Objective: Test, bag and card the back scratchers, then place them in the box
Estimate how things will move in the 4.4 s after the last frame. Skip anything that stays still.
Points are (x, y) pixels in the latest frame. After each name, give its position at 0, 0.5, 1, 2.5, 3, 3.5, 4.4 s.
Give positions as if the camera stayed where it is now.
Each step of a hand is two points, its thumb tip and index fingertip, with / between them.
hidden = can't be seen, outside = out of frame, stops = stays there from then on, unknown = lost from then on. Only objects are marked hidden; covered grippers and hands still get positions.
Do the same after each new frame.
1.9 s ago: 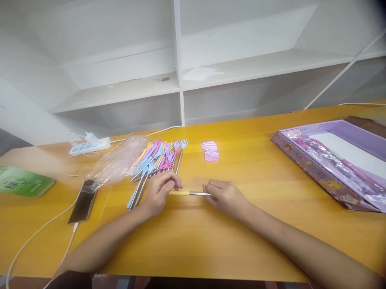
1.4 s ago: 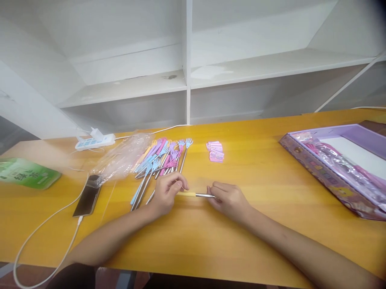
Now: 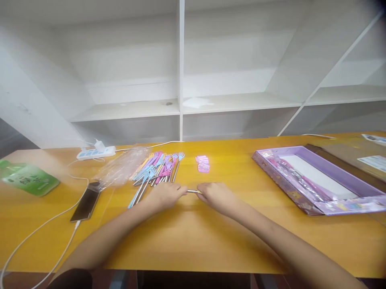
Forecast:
yellow telescopic back scratcher: (191, 191) (209, 184) (203, 182) (208, 195) (207, 189) (184, 189) (196, 188)
left hand: (181, 194)/(180, 194) (132, 184)/(132, 187) (130, 181)/(131, 184) (135, 191)/(131, 193) (135, 188)/(131, 190) (174, 188)/(172, 191) (143, 190)/(139, 192)
right hand: (199, 193)/(204, 197) (278, 179)/(287, 186) unknown

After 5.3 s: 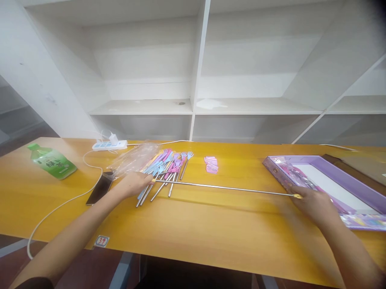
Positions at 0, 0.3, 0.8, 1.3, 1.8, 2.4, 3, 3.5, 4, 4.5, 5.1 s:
yellow telescopic back scratcher: (218, 188) (197, 178) (196, 185) (195, 187) (194, 179) (203, 189) (207, 189) (208, 189) (209, 206) (223, 200) (220, 200)
clear plastic bag: hidden hidden hidden hidden hidden hidden hidden (148, 155) (183, 190) (196, 196) (192, 185)
left hand: (151, 183)/(147, 184) (187, 184)/(181, 183) (190, 186)/(183, 186) (189, 190)/(183, 190) (186, 186)/(188, 182) (187, 189)/(190, 191) (156, 164)/(154, 159) (157, 165)/(159, 161) (196, 202)/(201, 203) (190, 201)/(197, 198) (189, 192)/(189, 185)
right hand: (297, 192)/(294, 195) (221, 180)/(216, 181) (210, 185)/(206, 187) (207, 188)/(205, 190) (209, 178)/(208, 172) (205, 177)/(202, 181) (208, 174)/(206, 179) (209, 174)/(207, 177) (196, 187)/(193, 195) (210, 191)/(213, 196) (203, 193)/(205, 196)

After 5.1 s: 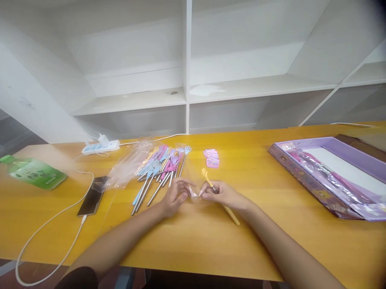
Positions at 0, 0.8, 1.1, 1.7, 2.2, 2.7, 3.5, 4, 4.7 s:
yellow telescopic back scratcher: (222, 201) (221, 189) (205, 180) (199, 187) (195, 190) (208, 200) (211, 207) (213, 212) (211, 209)
clear plastic bag: (189, 186) (189, 182) (187, 179) (188, 172) (189, 173) (185, 182) (180, 182) (179, 182) (183, 183)
left hand: (187, 195)/(186, 186) (195, 197)/(193, 182) (193, 191)/(190, 180) (196, 197)/(196, 184) (199, 198)/(199, 182) (189, 188)/(195, 186) (188, 188)/(189, 179) (188, 188)/(188, 184) (189, 190)/(188, 179)
right hand: (202, 195)/(205, 196) (217, 172)/(207, 174) (205, 182)/(198, 183) (198, 192)/(192, 184) (200, 192)/(192, 185) (206, 193)/(201, 193) (206, 192)/(196, 190) (194, 205)/(192, 194) (206, 192)/(200, 194)

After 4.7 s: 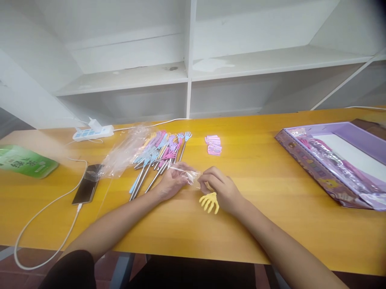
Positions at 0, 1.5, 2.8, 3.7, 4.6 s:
yellow telescopic back scratcher: (212, 199) (212, 200) (214, 171) (208, 174) (205, 178)
left hand: (188, 180)/(187, 168) (185, 178)/(190, 165) (184, 171)/(181, 160) stops
right hand: (207, 182)/(200, 184) (209, 181)/(194, 174) (218, 174)/(218, 181) (213, 178)/(210, 184) (208, 185)/(212, 179)

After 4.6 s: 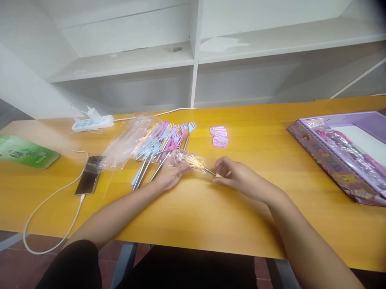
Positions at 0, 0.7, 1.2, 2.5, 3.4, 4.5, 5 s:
yellow telescopic back scratcher: (209, 171) (204, 165) (199, 171) (173, 177) (170, 180) (184, 165) (185, 163)
clear plastic bag: (181, 158) (178, 158) (175, 169) (168, 176) (168, 179) (183, 164) (184, 162)
left hand: (191, 164)/(185, 152) (198, 173)/(195, 165) (201, 178)/(198, 173) (205, 186)/(203, 179) (203, 194)/(205, 188) (196, 172)/(189, 165) (196, 170)/(193, 168)
right hand: (213, 178)/(217, 172) (216, 170)/(222, 170) (213, 175)/(216, 175) (206, 184)/(204, 186) (200, 187)/(195, 179) (215, 179)/(215, 181) (209, 185)/(210, 186)

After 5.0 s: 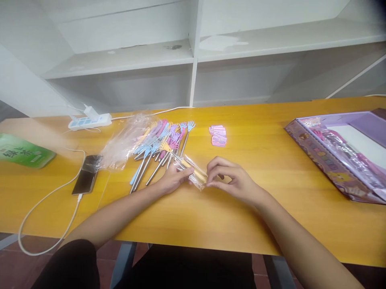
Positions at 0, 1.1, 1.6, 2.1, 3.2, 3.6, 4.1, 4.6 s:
yellow telescopic back scratcher: (184, 162) (185, 161) (184, 161) (183, 159) (198, 152) (195, 148) (199, 150) (199, 154)
clear plastic bag: (183, 161) (184, 160) (181, 158) (179, 155) (198, 146) (195, 142) (199, 143) (199, 147)
left hand: (195, 169)/(192, 167) (200, 177)/(197, 174) (202, 193)/(197, 176) (202, 190)/(198, 175) (202, 184)/(197, 177) (199, 175)/(189, 179) (202, 180)/(189, 179) (202, 186)/(193, 174)
right hand: (208, 184)/(209, 185) (200, 188)/(201, 185) (200, 184)/(201, 180) (200, 181)/(199, 171) (199, 176)/(205, 175) (202, 172)/(207, 172) (202, 180)/(207, 170) (202, 185)/(204, 178)

